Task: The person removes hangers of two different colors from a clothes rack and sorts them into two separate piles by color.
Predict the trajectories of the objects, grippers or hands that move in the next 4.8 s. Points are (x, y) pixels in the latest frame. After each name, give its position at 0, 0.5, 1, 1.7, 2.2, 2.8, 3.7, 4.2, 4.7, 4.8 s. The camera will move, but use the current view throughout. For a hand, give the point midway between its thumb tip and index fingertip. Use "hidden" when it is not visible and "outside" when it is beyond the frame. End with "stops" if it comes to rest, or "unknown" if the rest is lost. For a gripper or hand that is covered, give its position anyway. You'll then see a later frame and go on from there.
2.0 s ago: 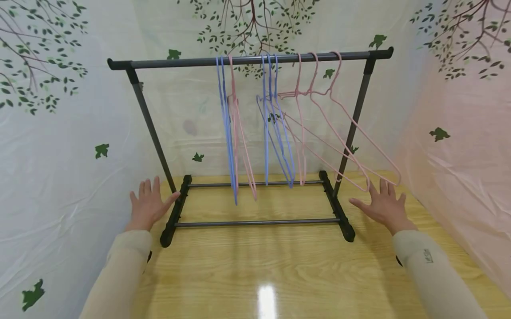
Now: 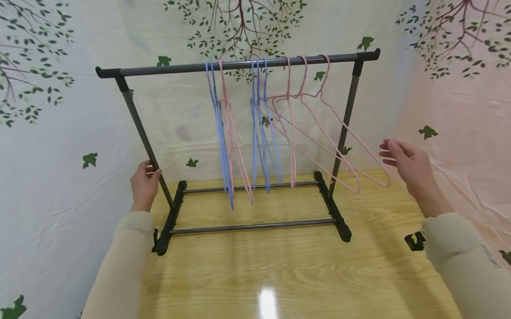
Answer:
pink wire hanger: (329, 124) (329, 124) (330, 124) (338, 122) (343, 120) (350, 122) (355, 120) (359, 139) (369, 153) (373, 156)
right hand: (385, 142) (370, 143) (360, 144) (370, 141) (381, 140) (394, 141) (386, 157) (392, 178) (406, 191) (411, 195)

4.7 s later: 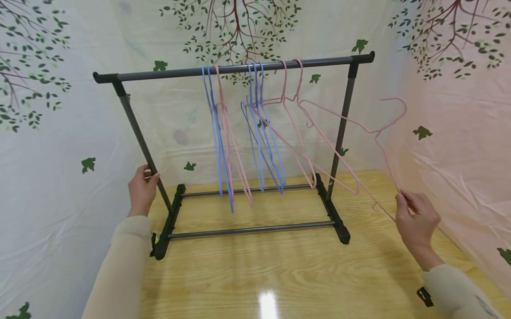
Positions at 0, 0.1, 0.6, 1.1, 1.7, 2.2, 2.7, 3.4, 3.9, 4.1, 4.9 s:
pink wire hanger: (364, 154) (371, 157) hidden (429, 172) (436, 173) (398, 198) (380, 206) (369, 215) stops
right hand: (400, 191) (405, 194) (431, 207) (465, 218) (465, 220) (426, 225) (409, 226) (413, 227) (405, 201) (393, 182) (346, 145)

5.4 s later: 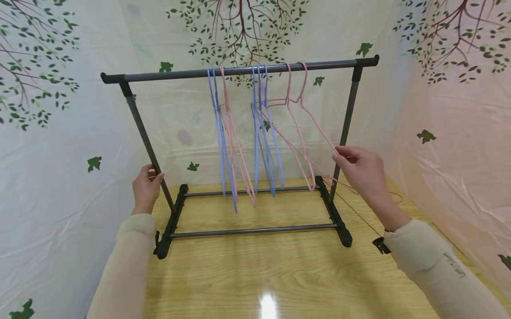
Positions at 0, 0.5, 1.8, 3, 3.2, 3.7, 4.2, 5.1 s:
pink wire hanger: (306, 135) (305, 135) (320, 134) (348, 134) (351, 133) (358, 131) (359, 130) (365, 146)
right hand: (334, 152) (330, 152) (348, 151) (379, 149) (383, 148) (393, 146) (394, 147) (403, 182)

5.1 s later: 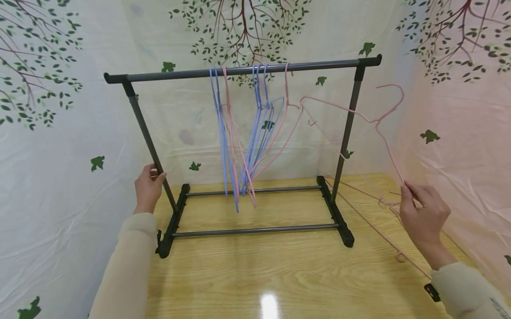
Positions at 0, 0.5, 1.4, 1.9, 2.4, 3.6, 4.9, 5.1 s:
pink wire hanger: (367, 146) (377, 159) (420, 180) (441, 186) (405, 204) (385, 222) stops
right hand: (406, 182) (415, 197) (468, 226) (480, 231) (435, 235) (420, 223) (280, 145) (271, 144)

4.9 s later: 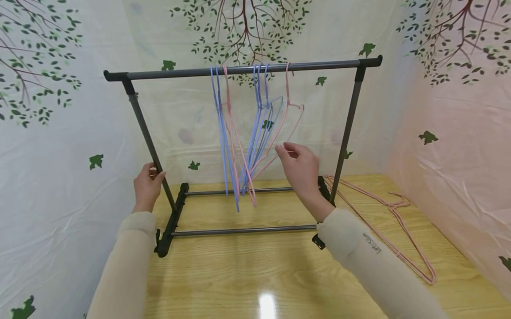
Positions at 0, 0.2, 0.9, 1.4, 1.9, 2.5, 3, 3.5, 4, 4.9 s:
pink wire hanger: (283, 132) (282, 132) (295, 132) (307, 130) (321, 128) (328, 125) (335, 116) (339, 135) (347, 159) (399, 182)
right hand: (280, 145) (271, 143) (285, 143) (307, 142) (333, 141) (347, 139) (356, 138) (361, 160) (372, 185) (420, 211)

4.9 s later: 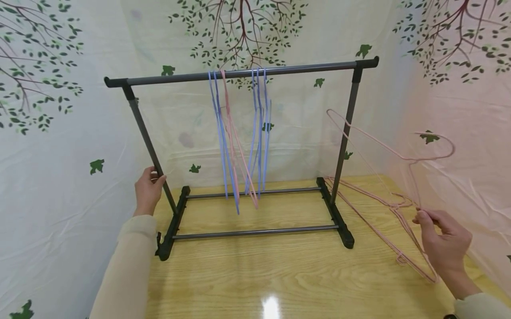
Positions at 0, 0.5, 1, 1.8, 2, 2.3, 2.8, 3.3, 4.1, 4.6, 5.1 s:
pink wire hanger: (395, 182) (419, 184) (386, 202) (375, 216) (375, 217) (370, 217) stops
right hand: (420, 211) (444, 216) (418, 221) (397, 225) (400, 225) (402, 219) (394, 199) (360, 179) (289, 135) (268, 128) (272, 129)

